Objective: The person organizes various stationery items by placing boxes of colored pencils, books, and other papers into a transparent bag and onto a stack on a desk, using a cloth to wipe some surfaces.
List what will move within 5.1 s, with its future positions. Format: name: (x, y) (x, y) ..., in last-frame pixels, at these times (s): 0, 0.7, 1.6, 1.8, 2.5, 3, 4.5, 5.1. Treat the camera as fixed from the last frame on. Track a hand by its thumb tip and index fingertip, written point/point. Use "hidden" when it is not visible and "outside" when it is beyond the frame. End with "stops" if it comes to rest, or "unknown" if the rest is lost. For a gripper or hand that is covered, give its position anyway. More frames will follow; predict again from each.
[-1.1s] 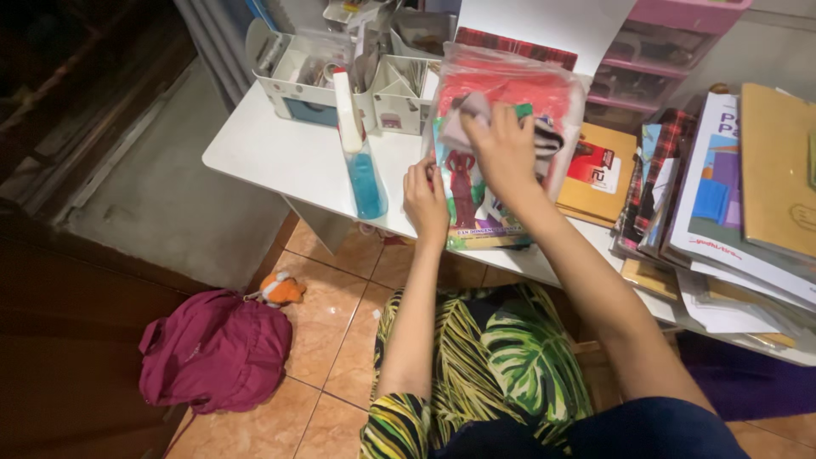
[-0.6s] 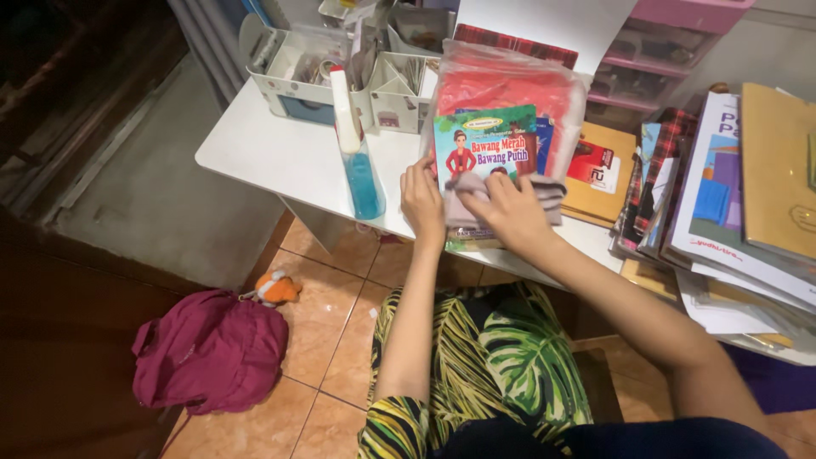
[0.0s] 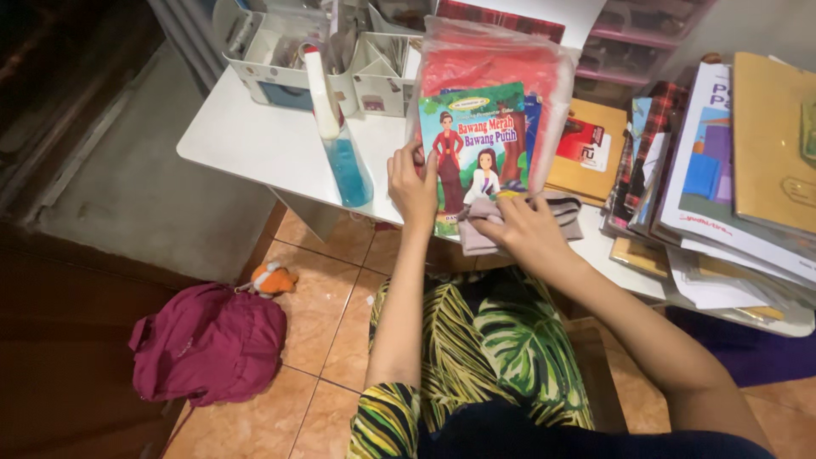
gray cloth with dark stripes: (516, 224) (526, 213) (517, 151) (580, 108) (521, 143) (480, 157) (484, 53) (500, 102)
green Bawang Merah Bawang Putih storybook: (476, 158) (476, 156) (453, 123) (458, 123) (458, 120) (458, 117) (466, 127) (452, 121)
left hand: (433, 155)/(420, 145) (440, 171)/(433, 170) (437, 162)/(431, 152) (437, 162)/(433, 157) (441, 163)/(426, 152) (438, 167)/(436, 164) (444, 165)/(442, 171) (441, 163)/(439, 174)
right hand: (498, 232)/(474, 219) (517, 226)/(491, 196) (512, 183)/(504, 141) (569, 139)/(571, 93) (532, 178)/(516, 134) (478, 176)/(466, 140) (456, 65)/(449, 39) (478, 119)/(471, 81)

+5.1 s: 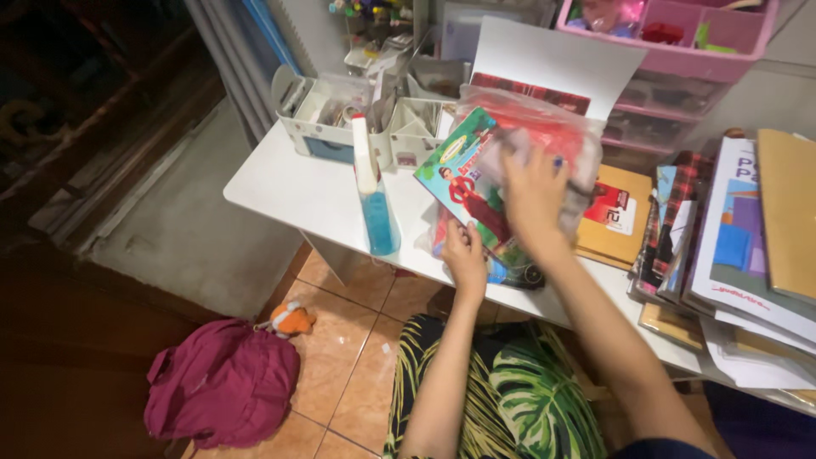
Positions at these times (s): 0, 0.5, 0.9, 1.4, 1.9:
gray cloth with dark stripes: (533, 171) (543, 191) (543, 223) (624, 205) (546, 167)
green Bawang Merah Bawang Putih storybook: (485, 184) (484, 180) (493, 182) (508, 193) (499, 191)
left hand: (472, 222)/(468, 232) (472, 223)/(469, 229) (475, 230)/(468, 223) (516, 244)/(508, 230) (509, 238)/(494, 213)
right hand: (510, 185)/(506, 150) (536, 212)/(530, 170) (530, 250)/(533, 202) (593, 216)/(627, 196) (531, 175)/(522, 144)

